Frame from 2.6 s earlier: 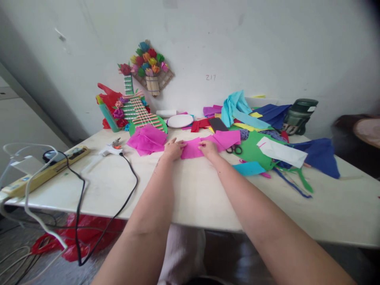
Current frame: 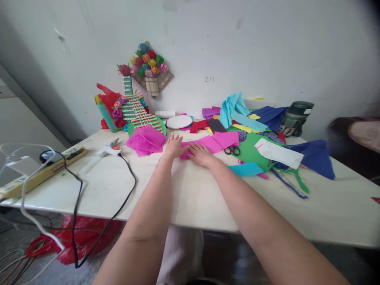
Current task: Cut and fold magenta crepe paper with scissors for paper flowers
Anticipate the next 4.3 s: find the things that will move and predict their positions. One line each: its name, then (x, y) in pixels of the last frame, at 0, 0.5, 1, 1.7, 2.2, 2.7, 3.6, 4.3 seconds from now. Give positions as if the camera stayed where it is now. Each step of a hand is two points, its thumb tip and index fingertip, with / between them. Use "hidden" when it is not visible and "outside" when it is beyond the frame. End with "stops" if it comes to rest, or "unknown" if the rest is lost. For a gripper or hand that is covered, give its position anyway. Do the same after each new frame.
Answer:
left hand: (189, 147)/(182, 137) (196, 153)/(201, 147) unknown

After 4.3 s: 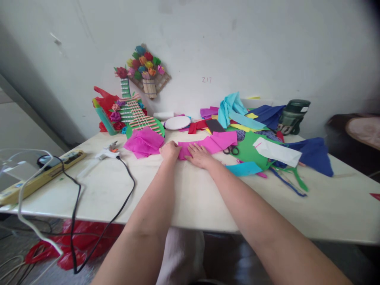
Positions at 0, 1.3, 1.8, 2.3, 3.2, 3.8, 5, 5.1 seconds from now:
left hand: (180, 146)/(177, 146) (178, 149)/(174, 141) (178, 153)/(176, 144) (182, 150)/(179, 149) (181, 153)/(181, 157) (182, 155)/(181, 158) (184, 151)/(186, 145) (183, 152)/(188, 145)

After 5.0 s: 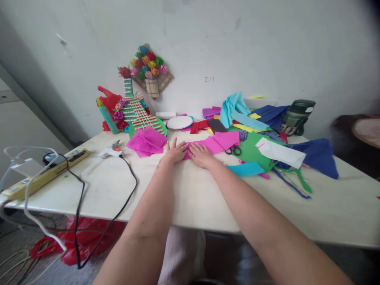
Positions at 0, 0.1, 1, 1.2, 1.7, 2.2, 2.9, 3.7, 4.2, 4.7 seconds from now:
left hand: (186, 151)/(188, 145) (185, 151)/(190, 144) (188, 151)/(191, 145) (188, 152)/(189, 143) (187, 151)/(187, 142) (182, 148)/(181, 139) (203, 146)/(201, 141) (198, 149)/(198, 142) (189, 141)/(185, 137) (186, 148)/(176, 147)

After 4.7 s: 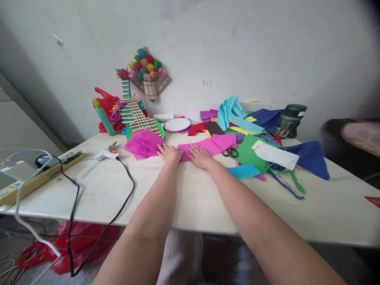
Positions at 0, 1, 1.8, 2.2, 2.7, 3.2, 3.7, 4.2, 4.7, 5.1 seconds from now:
left hand: (183, 150)/(173, 149) (186, 147)/(180, 149) (185, 151)/(183, 148) (184, 150)/(183, 148) (185, 150)/(183, 148) (184, 150)/(182, 148) (184, 150)/(182, 148) (184, 149)/(182, 148) (181, 149)/(180, 148) (181, 148)/(177, 147)

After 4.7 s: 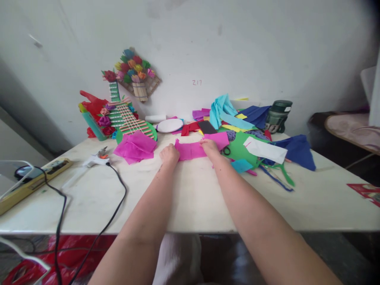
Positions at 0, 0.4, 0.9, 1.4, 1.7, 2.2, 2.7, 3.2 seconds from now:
right hand: (201, 145)/(197, 143) (200, 143)/(196, 141) (197, 150)/(192, 148) (197, 150)/(192, 149) (196, 150)/(191, 149) (196, 151)/(190, 149) (197, 150)/(192, 148) (197, 150)/(194, 148)

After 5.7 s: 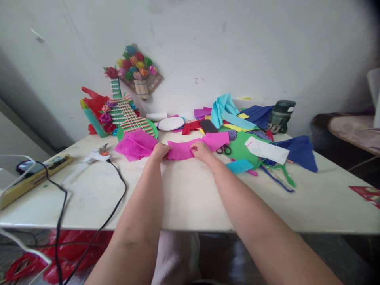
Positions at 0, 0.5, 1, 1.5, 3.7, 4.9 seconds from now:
magenta crepe paper strip: (192, 146) (193, 145) (197, 144) (204, 142) (195, 139) (191, 136)
black-handled scissors: (224, 149) (224, 149) (224, 149) (224, 149) (218, 144) (203, 144)
left hand: (172, 148)/(170, 150) (170, 147)/(168, 149) (179, 147)/(173, 149) (182, 149)/(177, 147) (182, 140)/(182, 143) (183, 137)/(180, 139)
right hand: (194, 150)/(189, 150) (186, 155)/(183, 147) unknown

